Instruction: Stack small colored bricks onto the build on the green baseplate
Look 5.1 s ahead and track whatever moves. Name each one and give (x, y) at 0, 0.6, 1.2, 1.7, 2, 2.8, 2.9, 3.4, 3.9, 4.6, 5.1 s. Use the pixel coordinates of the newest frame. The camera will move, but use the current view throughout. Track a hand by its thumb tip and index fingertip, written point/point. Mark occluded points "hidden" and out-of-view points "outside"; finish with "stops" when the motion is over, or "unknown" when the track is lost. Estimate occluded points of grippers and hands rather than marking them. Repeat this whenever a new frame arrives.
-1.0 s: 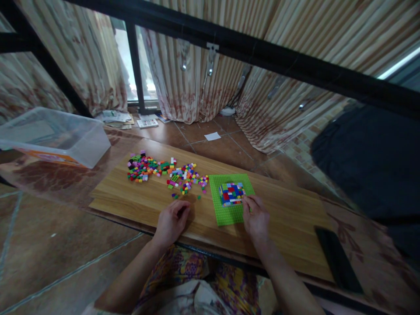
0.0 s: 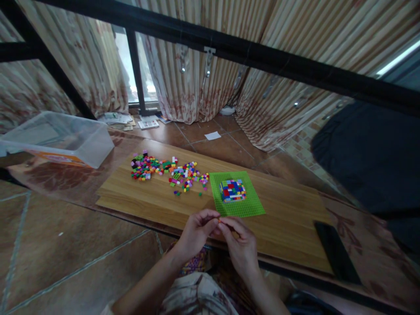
small pink brick: (219, 220) (243, 193) (241, 191) hidden hidden hidden hidden hidden hidden hidden hidden
small dark brick: hidden hidden hidden hidden hidden hidden hidden hidden (176, 185) (218, 194) hidden
left hand: (223, 221)/(221, 219) (189, 203)/(193, 201) (189, 204)/(193, 202) (190, 204)/(193, 203) (190, 204)/(193, 202) (183, 198)/(185, 192) (182, 195)/(184, 186) (174, 192)/(178, 184) (174, 190)/(176, 183) (225, 197)/(227, 193) (233, 191)/(232, 188)
right hand: (221, 226)/(217, 223) (246, 193)/(242, 191) (244, 193)/(239, 196) (242, 194)/(238, 191) (245, 198)/(240, 192) (244, 200)/(240, 195) (244, 201)/(243, 193) (237, 221)/(235, 214) (230, 229)/(226, 225) (245, 226)/(240, 221) (242, 226)/(237, 220)

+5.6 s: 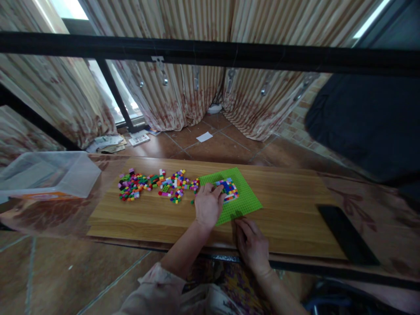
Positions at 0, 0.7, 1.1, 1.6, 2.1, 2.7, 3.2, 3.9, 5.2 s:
orange brick: hidden hidden hidden hidden hidden hidden (207, 197) (220, 190) (224, 190)
left hand: (224, 195)/(223, 189) (220, 189)/(214, 180) (222, 188)/(217, 182) (203, 191)/(201, 183) (174, 192)/(177, 183) (158, 185)/(162, 184) (209, 200)/(211, 200) (220, 191)/(224, 191) (221, 189)/(214, 184)

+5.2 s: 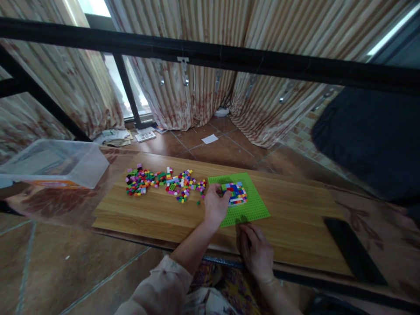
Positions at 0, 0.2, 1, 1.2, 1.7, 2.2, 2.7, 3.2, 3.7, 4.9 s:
magenta brick: hidden hidden hidden hidden hidden hidden hidden (173, 193) (212, 209) (226, 194)
left hand: (228, 192)/(221, 186) (228, 192)/(222, 187) (185, 195)/(185, 194) (162, 201)/(164, 199) (173, 204)/(177, 197) (172, 197)/(176, 195) (169, 197)/(174, 197) (174, 195)/(175, 198) (215, 200)/(213, 200) (225, 195)/(227, 194)

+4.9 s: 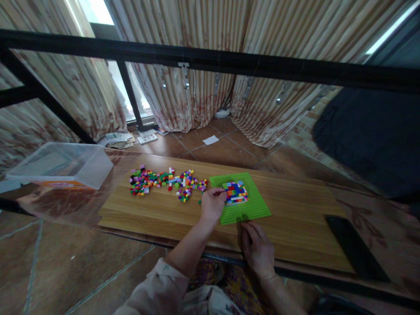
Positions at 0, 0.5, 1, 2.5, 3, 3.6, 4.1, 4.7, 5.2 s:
left hand: (226, 194)/(228, 193) (229, 192)/(227, 193) (231, 193)/(229, 193) (217, 191)/(217, 196) (188, 194)/(187, 196) (147, 200)/(149, 199) (151, 202)/(154, 199) stops
right hand: (244, 231)/(241, 225) (244, 231)/(241, 225) (243, 230)/(240, 225) (239, 187)/(249, 180) (234, 188)/(243, 181) (236, 213)/(233, 204) (187, 207)/(181, 206) (175, 193)/(173, 193) (226, 215)/(224, 217)

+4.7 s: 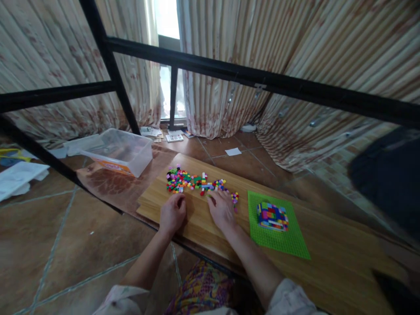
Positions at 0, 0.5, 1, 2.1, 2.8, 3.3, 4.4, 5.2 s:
wide lime green brick: hidden (251, 236) (239, 232) hidden (234, 218) stops
right hand: (209, 197)/(206, 197) (261, 236)/(258, 237) (249, 240)/(244, 234) (237, 223)/(232, 221) (283, 220)/(276, 219) (281, 220)/(274, 218) (241, 210)/(235, 210) (262, 220)/(256, 220)

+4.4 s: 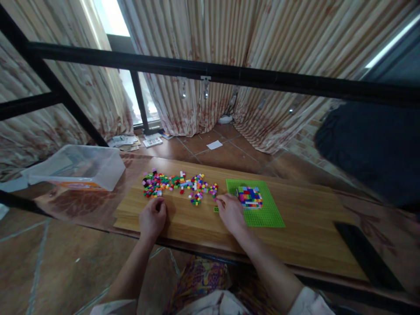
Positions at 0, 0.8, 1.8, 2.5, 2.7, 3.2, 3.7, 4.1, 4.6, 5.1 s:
wide lime green brick: (216, 209) (216, 209) (216, 209) (216, 209) (216, 209) (216, 209) (216, 209) (216, 209) (216, 209) (210, 215)
left hand: (164, 203)/(166, 201) (164, 202)/(165, 201) (164, 202)/(165, 201) (164, 202)/(165, 201) (164, 203)/(166, 202) (164, 203)/(167, 201) (164, 203)/(167, 202) (164, 203)/(167, 201) (164, 203)/(166, 201) (207, 217)/(207, 214)
right hand: (219, 200)/(215, 202) (236, 205)/(233, 206) (251, 196)/(256, 196) (266, 195)/(264, 197) (246, 200)/(244, 199) (218, 213)/(213, 210) (213, 208)/(210, 206) (205, 205)/(203, 203) (205, 194)/(203, 193) (208, 219)/(203, 216)

